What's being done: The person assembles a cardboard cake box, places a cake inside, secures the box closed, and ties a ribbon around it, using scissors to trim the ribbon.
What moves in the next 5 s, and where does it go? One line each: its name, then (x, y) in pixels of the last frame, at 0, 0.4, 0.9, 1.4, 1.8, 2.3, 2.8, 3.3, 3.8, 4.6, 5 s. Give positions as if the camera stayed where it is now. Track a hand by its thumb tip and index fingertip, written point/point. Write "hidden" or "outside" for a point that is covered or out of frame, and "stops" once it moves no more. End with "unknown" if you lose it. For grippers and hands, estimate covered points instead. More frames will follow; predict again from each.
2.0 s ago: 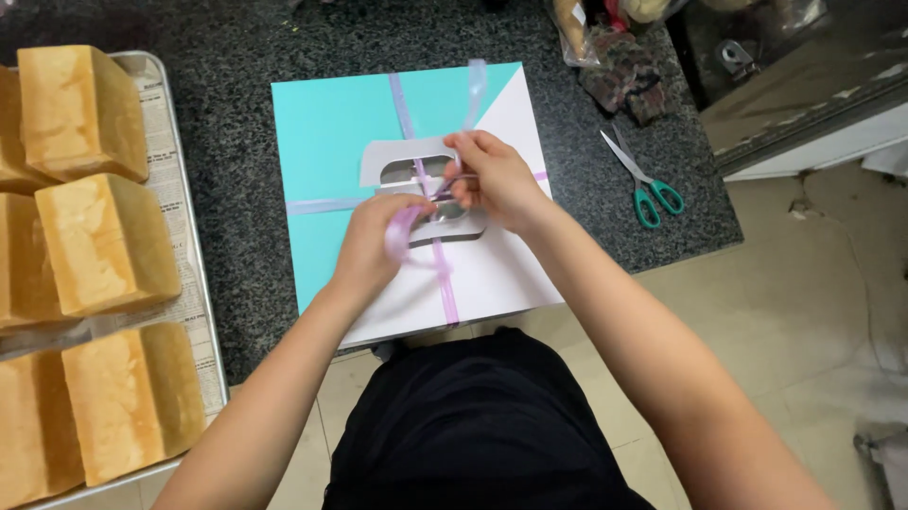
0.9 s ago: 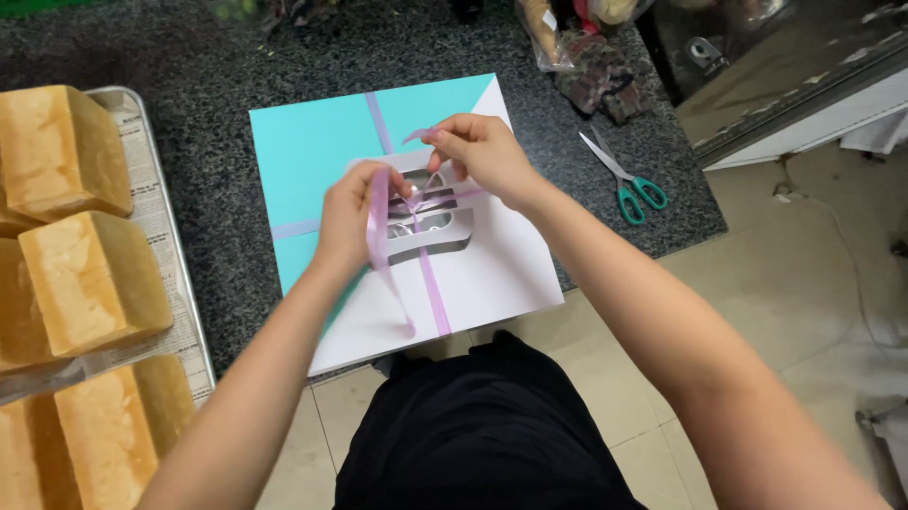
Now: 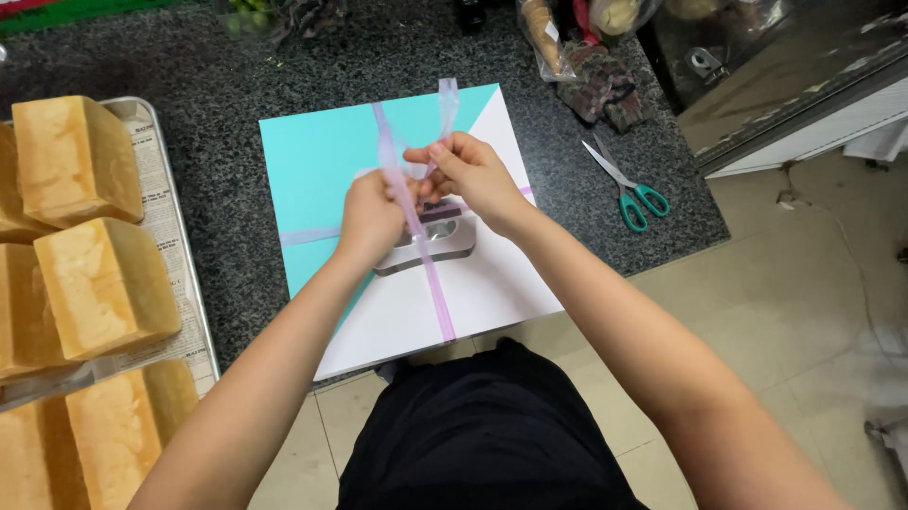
lilac ribbon: (416, 205) (416, 201) (424, 216) (417, 219) (424, 225) (411, 217) (419, 213) (413, 213) (417, 215) stops
left hand: (418, 185)/(418, 192) (412, 186)/(418, 196) (409, 196)/(414, 193) (417, 208)/(416, 190) (413, 219)/(382, 163) (408, 219)/(373, 168) (379, 220)/(376, 205) (336, 183)/(339, 214) (291, 184)/(301, 203) (250, 179)/(268, 203) (242, 188)/(261, 211)
right hand: (436, 144)/(428, 158) (416, 166)/(419, 152) (425, 200)/(420, 179) (407, 207)/(393, 201) (406, 207)/(404, 204) (410, 222)/(395, 206) (461, 160)/(452, 177) (476, 155)/(464, 176) (484, 153)/(471, 174) (489, 172)/(484, 194) (490, 174)/(487, 197)

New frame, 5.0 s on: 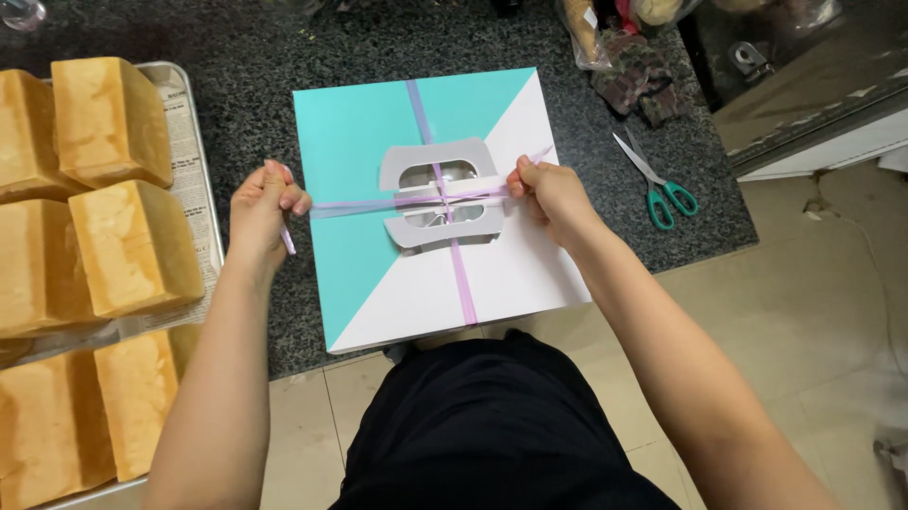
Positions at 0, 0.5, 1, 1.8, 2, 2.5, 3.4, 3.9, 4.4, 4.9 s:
lilac ribbon: (445, 200) (443, 205) (446, 202) (443, 181) (444, 181) (441, 196) (444, 190) (448, 189) (448, 185) (444, 192)
left hand: (271, 159)/(288, 183) (256, 171)/(275, 194) (308, 185)/(331, 164) (424, 177)/(424, 186) (420, 180)/(422, 185) (426, 172)/(427, 183) (441, 191)/(425, 180) (438, 202)/(420, 190) (431, 186)/(422, 185) (427, 180)/(402, 155)
right hand: (521, 160)/(516, 184) (532, 158)/(521, 177) (491, 202)/(491, 178) (466, 179)/(466, 197) (469, 182)/(469, 196) (471, 169)/(465, 181) (490, 141)/(477, 144) (465, 176)/(468, 176) (459, 170)/(469, 168) (468, 169)/(478, 177)

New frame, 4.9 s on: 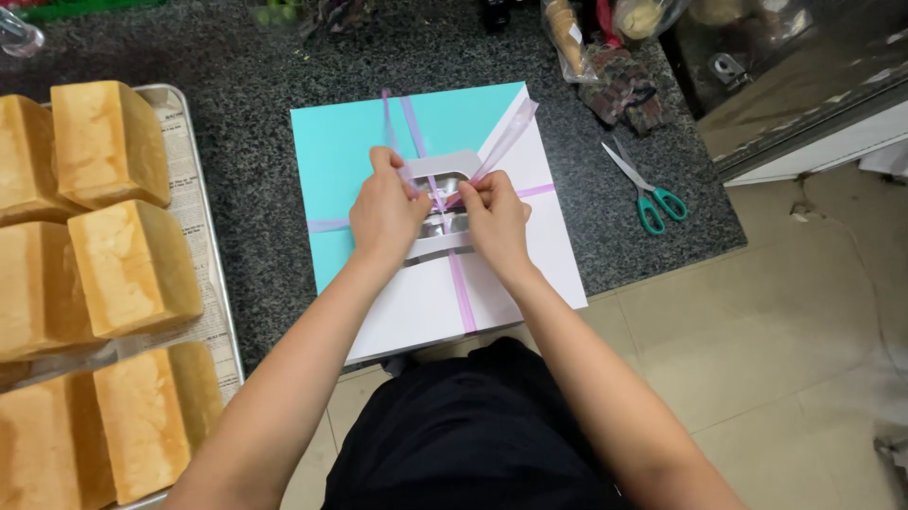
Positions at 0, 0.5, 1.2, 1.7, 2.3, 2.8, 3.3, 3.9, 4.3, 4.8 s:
left hand: (424, 196)/(400, 172) (433, 204)/(432, 201) (442, 216)/(435, 203) (440, 224)/(427, 223) (418, 121)/(437, 124) (442, 173)/(449, 179) (442, 177)/(443, 187) (434, 185)/(447, 176) (445, 182)/(431, 181) (444, 178)/(434, 181)
right hand: (464, 185)/(474, 193) (467, 183)/(474, 185) (472, 174)/(474, 176) (478, 166)/(478, 171) (476, 137)/(464, 160) (495, 121)/(468, 117) (433, 126)/(423, 97) (461, 184)/(452, 175) (456, 174)/(446, 172) (481, 143)/(477, 144)

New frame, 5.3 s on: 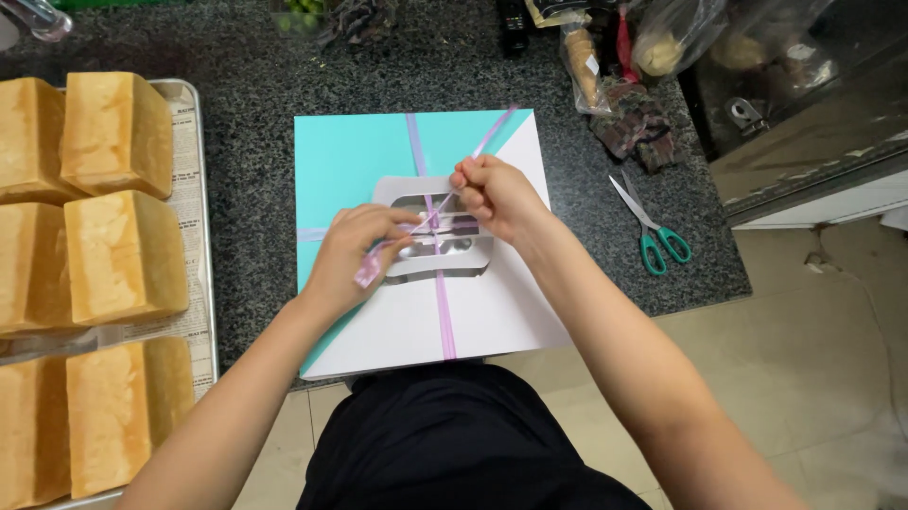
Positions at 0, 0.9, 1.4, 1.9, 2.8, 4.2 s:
left hand: (414, 246)/(405, 242) (402, 205)/(410, 215) (376, 210)/(386, 223) (375, 208)/(387, 222) (374, 238)/(373, 206) (363, 290)/(363, 254)
right hand: (468, 159)/(465, 168) (463, 162)/(459, 170) (460, 165)/(460, 176) (484, 159)/(482, 166) (477, 226)/(480, 179) (514, 148)/(529, 124)

